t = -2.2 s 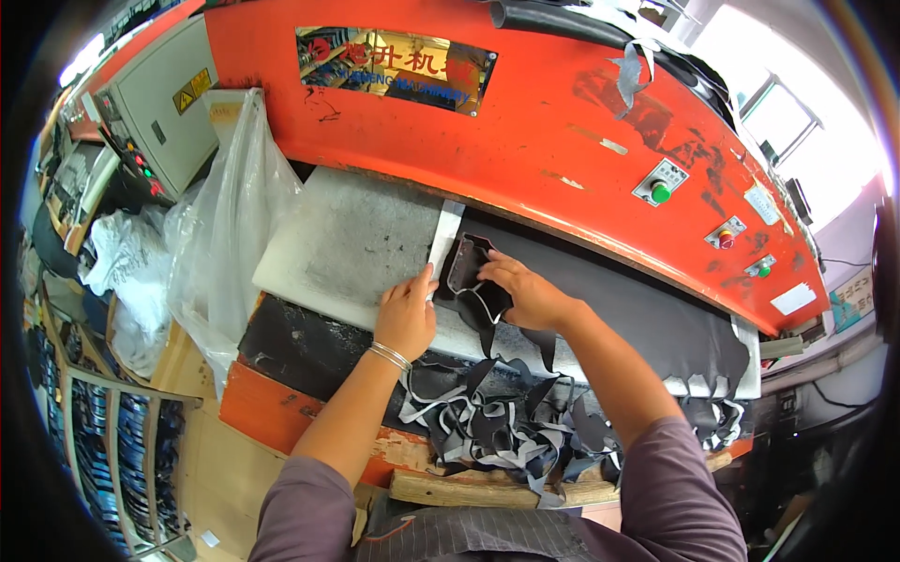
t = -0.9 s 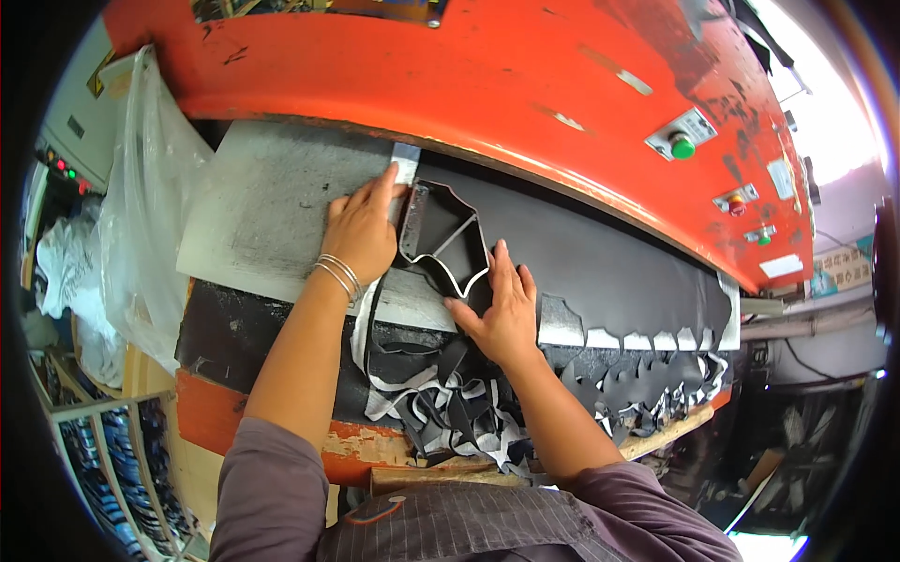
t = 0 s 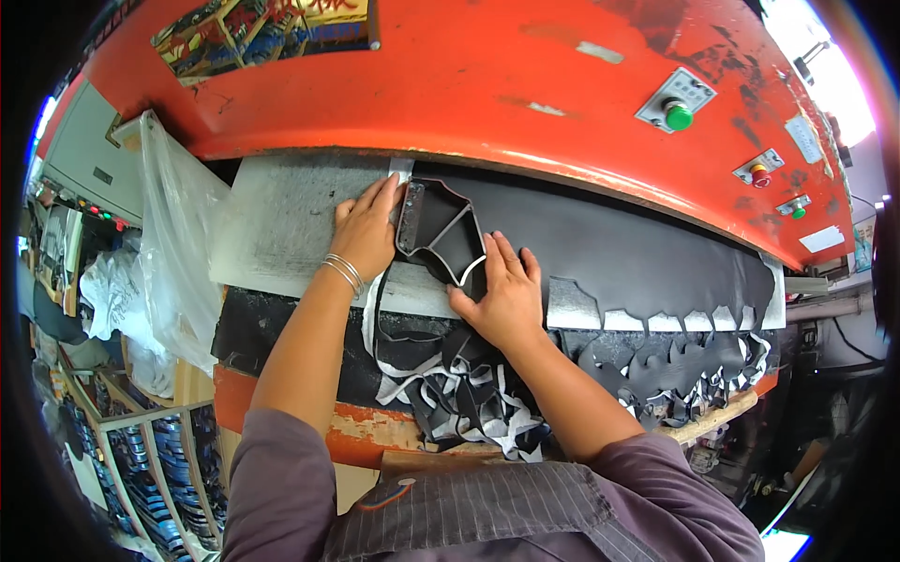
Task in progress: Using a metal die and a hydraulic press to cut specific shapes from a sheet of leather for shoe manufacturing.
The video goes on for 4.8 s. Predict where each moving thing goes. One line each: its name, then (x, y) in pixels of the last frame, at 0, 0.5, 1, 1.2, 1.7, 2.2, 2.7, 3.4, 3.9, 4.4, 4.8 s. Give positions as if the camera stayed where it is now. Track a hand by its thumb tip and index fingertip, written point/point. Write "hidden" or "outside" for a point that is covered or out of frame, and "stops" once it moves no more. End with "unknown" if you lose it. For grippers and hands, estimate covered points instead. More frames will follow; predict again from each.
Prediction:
metal cutting die: (439, 229) (458, 273) (458, 273) (458, 273) (458, 273) (436, 260) (473, 290) (527, 240) (529, 235) (538, 275) hidden
sliding press table with white cutting board: (471, 295) (471, 295) (471, 295) (553, 305) (520, 284) (513, 287) stops
white-backed cut leather piece: hidden hidden hidden hidden hidden hidden (380, 348) (354, 347) stops
left hand: (382, 222)/(390, 176) (577, 303)/(575, 288) (701, 352)/(672, 351) (498, 455)/(477, 455) (470, 462)/(453, 459) (373, 282)/(389, 257) (360, 360)/(350, 347) (474, 292)/(460, 236) (467, 289)/(452, 236) (610, 286)/(607, 268) (732, 351)/(704, 351)
right hand: (456, 292)/(492, 238) (750, 280)/(767, 269) (827, 296)/(821, 287) (792, 335)/(797, 319) (455, 450)/(452, 386) (429, 312)/(450, 267) (474, 332)/(487, 276) (523, 296)/(566, 251) (517, 293)/(565, 246) (765, 269)/(774, 256) (831, 299)/(837, 301)

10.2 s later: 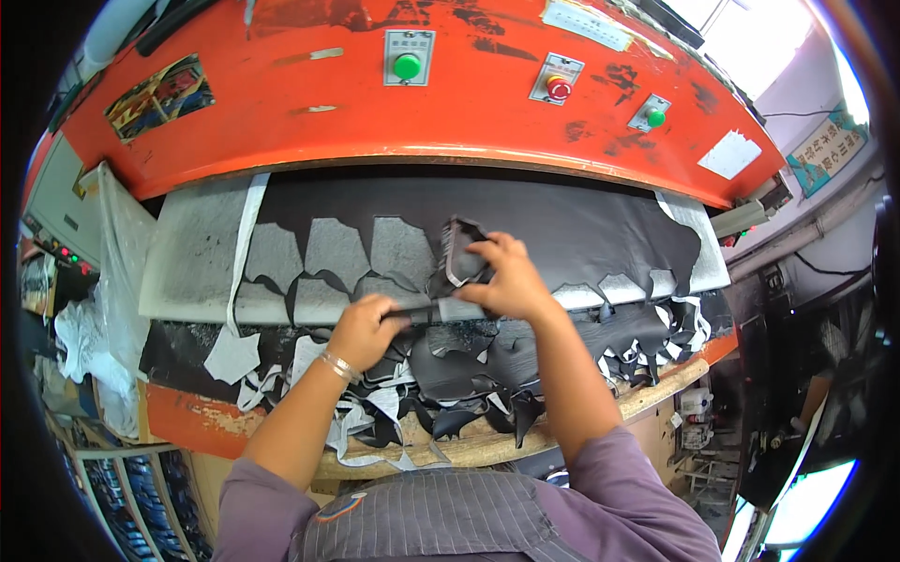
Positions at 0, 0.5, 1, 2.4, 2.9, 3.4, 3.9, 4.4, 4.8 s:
metal cutting die: (464, 253) (475, 260) (483, 261) hidden (491, 287) (470, 276) (543, 259) stops
sliding press table with white cutting board: (443, 295) (443, 295) (443, 295) (490, 338) (493, 313) (486, 306) stops
black cut leather piece: (412, 312) hidden hidden hidden hidden hidden hidden (360, 343) (360, 343)
black cut leather piece: hidden hidden hidden hidden hidden (456, 285) (431, 361) stops
left hand: (401, 324)/(399, 316) (416, 313)/(404, 257) (436, 289)/(424, 241) (505, 452)/(496, 446) (497, 448)/(488, 443) (465, 326)/(431, 260) (449, 391)/(417, 319) (505, 297)/(499, 272) (507, 299)/(503, 275)
right hand: (462, 297)/(472, 249) (493, 302)/(507, 241) (510, 313)/(518, 248) (523, 465)/(521, 442) (528, 454)/(523, 430) (475, 326)/(474, 277) (548, 293)/(541, 251) (570, 297)/(569, 244) (573, 296)/(570, 246)

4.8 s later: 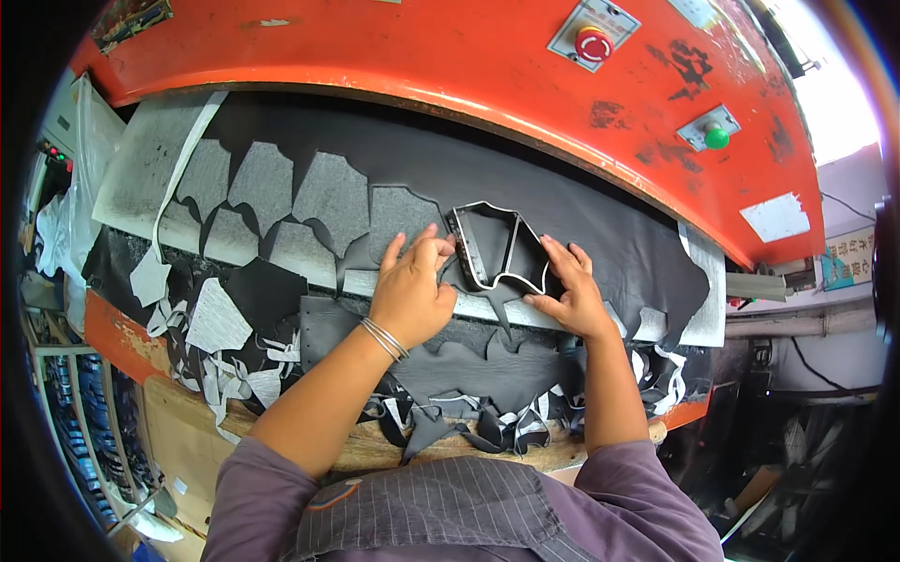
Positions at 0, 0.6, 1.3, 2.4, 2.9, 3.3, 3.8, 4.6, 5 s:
metal cutting die: (499, 247) (521, 300) hidden (450, 301) (559, 259) (556, 253) (561, 258) (557, 258) (570, 264)
sliding press table with white cutting board: (394, 281) (394, 281) (436, 289) (472, 295) stops
white-backed cut leather piece: hidden hidden hidden (514, 279) (483, 406) (507, 401) stops
forked white leather scrap: hidden hidden hidden hidden (508, 246) (514, 263) (508, 265) (509, 258) (509, 255)
left hand: (441, 285)/(443, 255) (325, 196)/(328, 195) (415, 478)/(403, 462) (472, 294)/(470, 248) (457, 404)/(453, 369) (521, 272)/(511, 253) (519, 322)/(514, 310) (529, 312)/(521, 290) (535, 320)/(536, 303)
right hand: (527, 305)/(543, 243) (758, 271)/(779, 250) (444, 477)/(448, 454) (465, 361)/(479, 309) (564, 303)/(577, 262) (573, 298)/(582, 253) (584, 308)/(595, 277) (585, 306)/(593, 268) (592, 307)/(599, 273)

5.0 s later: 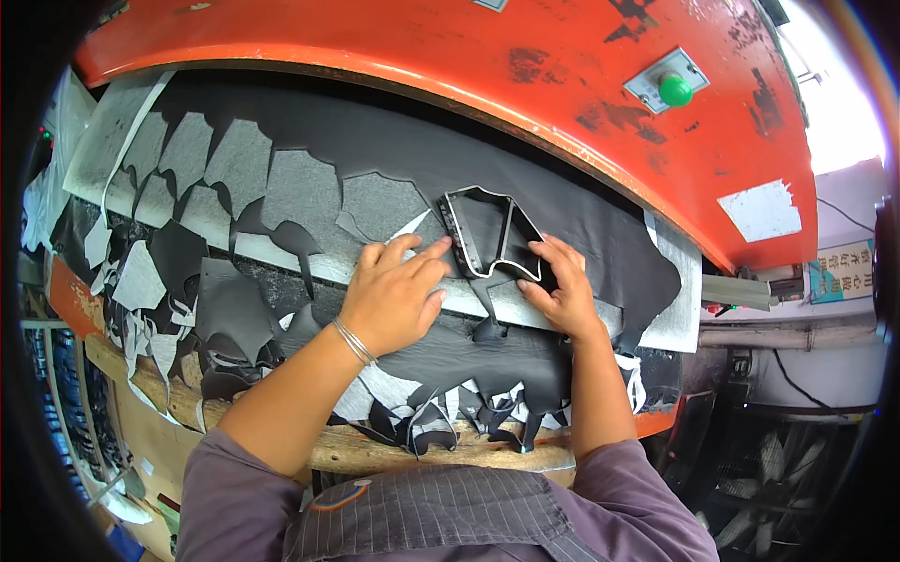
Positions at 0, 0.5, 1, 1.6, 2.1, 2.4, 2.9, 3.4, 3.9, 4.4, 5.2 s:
metal cutting die: (491, 233) (493, 235) (509, 228) (509, 228) (509, 228) (487, 199) (571, 299) (645, 262) (650, 267) (642, 269) (673, 271)
sliding press table with white cutting board: (359, 274) (359, 274) (359, 274) (388, 234) (395, 248) (431, 271) stops
white-backed cut leather piece: hidden hidden hidden hidden hidden hidden (467, 335) (446, 339) (423, 343) stops
left hand: (439, 294)/(440, 275) (440, 297)/(441, 276) (126, 40)/(136, 62) (378, 442)/(381, 429) (357, 442)/(371, 424) (422, 249)/(411, 184) (455, 350)/(451, 332) (402, 366)/(420, 312) (600, 328)/(598, 302) (607, 333)/(612, 313) (632, 295)/(638, 262)
right hand: (522, 288)/(532, 247) (520, 289)/(530, 250) (737, 178)/(798, 188) (415, 449)/(427, 418) (449, 397)/(458, 349) (470, 252)/(479, 187) (533, 341)/(544, 296) (608, 286)/(646, 271) (621, 367)/(631, 336) (645, 259)/(647, 229) (659, 281)/(671, 249)

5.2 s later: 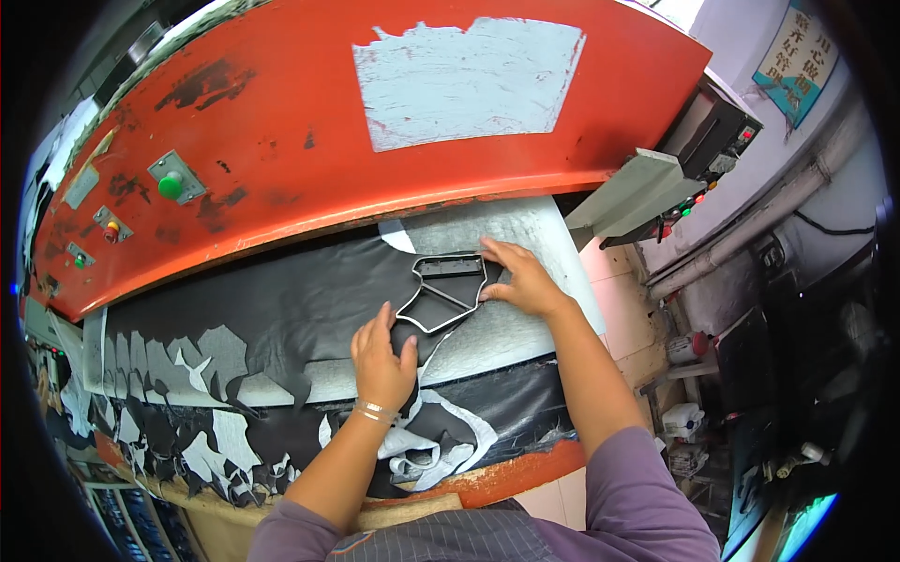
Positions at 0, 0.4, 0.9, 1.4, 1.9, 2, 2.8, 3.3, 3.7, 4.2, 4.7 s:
metal cutting die: (443, 291) (442, 273) (440, 274) (449, 273) (442, 282) (441, 286) hidden hidden (420, 300) (455, 288) (523, 300)
sliding press table with white cutting board: (323, 377) (323, 377) (323, 377) (323, 377) (323, 377) (323, 377) (323, 377) (294, 359) (292, 378) (300, 387) (300, 387)
black cut leather piece: hidden hidden hidden hidden hidden hidden hidden hidden hidden (437, 299) (459, 288)
left hand: (410, 344)/(388, 308) (404, 339)/(379, 296) (400, 351)/(375, 306) (410, 354)/(386, 306) (420, 352)/(392, 307) (423, 354)/(395, 308) (74, 349)/(65, 338) (308, 524)/(304, 516) (298, 506)/(295, 507) (447, 336)/(428, 284) (457, 315)/(436, 309)
right hand: (482, 297)/(479, 248) (480, 282)/(483, 232) (475, 285)/(473, 238) (486, 281)/(482, 237) (489, 285)/(486, 241) (490, 288)/(490, 244) (135, 340)/(143, 329) (376, 535)/(370, 513) (369, 464)/(394, 430) (454, 335)/(470, 293) (501, 327)/(520, 287)

